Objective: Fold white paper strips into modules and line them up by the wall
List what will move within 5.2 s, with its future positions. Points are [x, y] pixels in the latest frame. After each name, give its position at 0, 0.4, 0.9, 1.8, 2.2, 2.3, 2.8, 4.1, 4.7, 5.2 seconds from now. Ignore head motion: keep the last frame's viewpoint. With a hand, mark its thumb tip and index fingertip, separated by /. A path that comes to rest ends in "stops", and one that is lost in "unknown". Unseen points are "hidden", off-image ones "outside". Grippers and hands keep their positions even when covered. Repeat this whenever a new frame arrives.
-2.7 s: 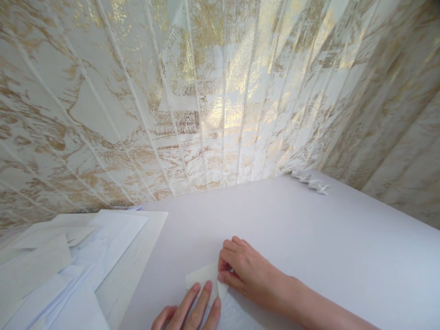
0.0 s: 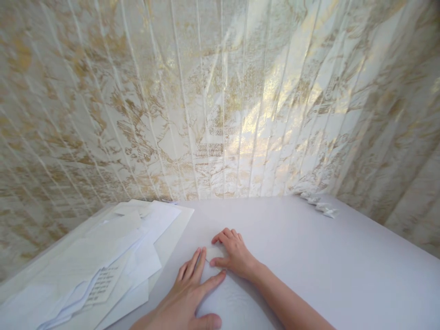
small folded white paper: [212, 258] [214, 264] [220, 260] [230, 256] [230, 257] [229, 257] [230, 259] [227, 261] stops
left hand: [223, 326]/[224, 272] [210, 292]/[224, 272] [219, 287]/[219, 271] [223, 272]/[226, 258] [223, 270]/[230, 257] [224, 272]/[230, 259] [226, 275]/[229, 261] [220, 278]/[228, 265] [222, 273]/[226, 265] [223, 268]/[224, 267]
right hand: [210, 263]/[213, 246] [207, 249]/[207, 237] [234, 261]/[224, 263] [240, 267]/[231, 256] [243, 266]/[229, 255] [244, 266]/[227, 254] [243, 269]/[228, 256] [236, 257]/[229, 261] [234, 263]/[234, 270] [231, 264]/[232, 266]

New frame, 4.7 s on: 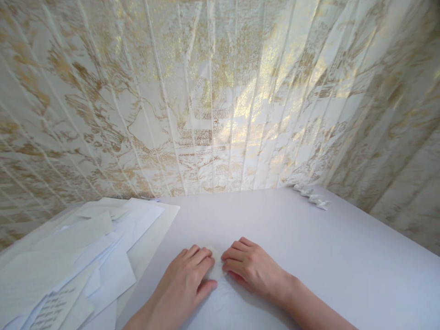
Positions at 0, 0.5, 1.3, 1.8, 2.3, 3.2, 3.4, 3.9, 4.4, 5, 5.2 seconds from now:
small folded white paper: [216, 262] [216, 264] [218, 261] [215, 261] [211, 257] [207, 258] [207, 267] [217, 266] [217, 260] [218, 268] [219, 263]
left hand: [211, 281]/[216, 271] [213, 275]/[213, 273] [209, 275]/[216, 271] [204, 270]/[214, 274] [204, 265]/[205, 273] [201, 264]/[211, 259] [197, 267]/[212, 261] [196, 273]/[220, 247] [212, 259]/[211, 261] [196, 291]/[216, 274] [210, 277]/[210, 277]
right hand: [225, 268]/[225, 277] [221, 270]/[222, 273] [229, 263]/[229, 271] [223, 267]/[221, 269] [219, 262]/[218, 267] [210, 263]/[209, 256] [221, 260]/[212, 251] [231, 258]/[224, 252] [221, 262]/[221, 259] [229, 278]/[226, 278] [229, 269]/[232, 274]

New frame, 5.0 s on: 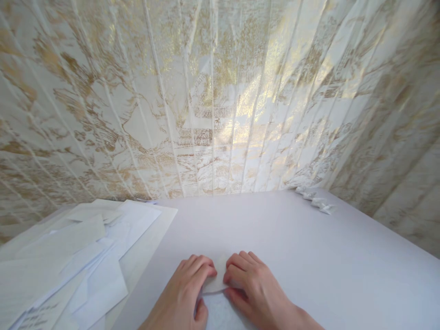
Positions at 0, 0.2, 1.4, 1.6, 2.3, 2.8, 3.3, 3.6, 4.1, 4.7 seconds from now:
small folded white paper: [218, 278] [219, 272] [223, 261] [223, 261] [226, 267] [222, 265] [223, 263] [221, 262] [231, 264] [236, 272]
left hand: [194, 304]/[216, 284] [209, 287]/[210, 287] [222, 308]/[226, 275] outside/[225, 275] [212, 325]/[203, 281] [210, 271]/[217, 274] [211, 269]/[219, 276] [209, 267]/[217, 275] [235, 266]/[218, 236] [232, 267]/[234, 254]
right hand: [230, 289]/[227, 289] [230, 279]/[233, 284] [233, 266]/[232, 271] [233, 268]/[230, 268] [257, 266]/[240, 256] [235, 272]/[225, 270] [230, 272]/[224, 271] [228, 272]/[224, 272] [240, 262]/[234, 265] [239, 262]/[225, 265]

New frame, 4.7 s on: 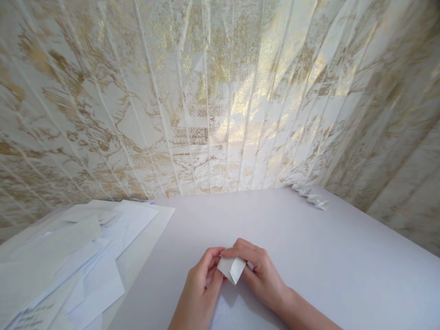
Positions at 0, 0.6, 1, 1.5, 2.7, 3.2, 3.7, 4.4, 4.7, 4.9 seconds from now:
small folded white paper: [232, 269] [225, 269] [226, 262] [235, 266] [229, 253] [230, 270] [224, 273] [219, 266] [222, 260] [224, 264]
left hand: [227, 264]/[230, 252] [219, 253]/[223, 259] [225, 261]/[229, 269] [235, 270]/[229, 276] [221, 259]/[222, 269] [225, 257]/[226, 252] [222, 262]/[218, 267] [221, 265]/[224, 267] [227, 266]/[221, 266] [224, 261]/[212, 280]
right hand: [235, 259]/[220, 262] [238, 273]/[215, 252] [230, 257]/[225, 261] [236, 246]/[239, 258] [235, 259]/[235, 267] [246, 253]/[227, 253] [232, 262]/[231, 271] [224, 266]/[229, 272] [230, 258]/[230, 272] [234, 254]/[230, 258]

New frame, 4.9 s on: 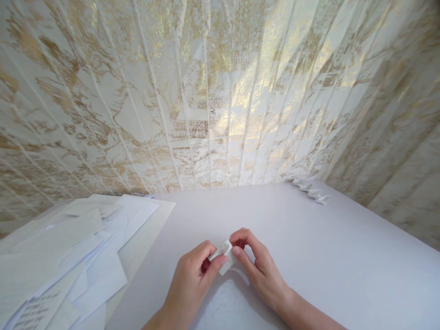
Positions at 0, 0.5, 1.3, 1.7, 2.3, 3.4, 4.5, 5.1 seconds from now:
small folded white paper: [225, 256] [228, 258] [223, 259] [225, 259] [226, 264] [221, 263] [223, 263] [219, 267]
left hand: [224, 253]/[212, 270] [226, 254]/[214, 275] [207, 247]/[219, 257] [232, 312]/[225, 267] [224, 298]/[225, 266] [211, 256]/[209, 265] [208, 257]/[221, 247] [206, 271]/[231, 248]
right hand: [234, 246]/[230, 250] [232, 247]/[240, 258] [232, 251]/[221, 253] [231, 311]/[225, 261] [227, 288]/[224, 242] [229, 252]/[232, 259] [237, 254]/[232, 250] [229, 269]/[225, 253]

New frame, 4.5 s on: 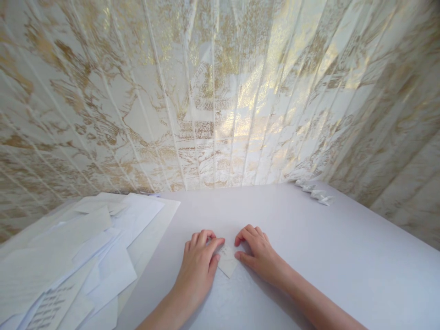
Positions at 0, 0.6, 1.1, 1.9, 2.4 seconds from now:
small folded white paper: [228, 260] [224, 264] [219, 262] [222, 270] [225, 259]
left hand: [214, 254]/[226, 245] [212, 268]/[236, 246] [214, 253]/[216, 256] [207, 276]/[223, 272] [213, 265]/[216, 273]
right hand: [242, 252]/[237, 248] [233, 267]/[230, 251] [226, 261]/[229, 252] [235, 268]/[229, 271] [231, 262]/[233, 268]

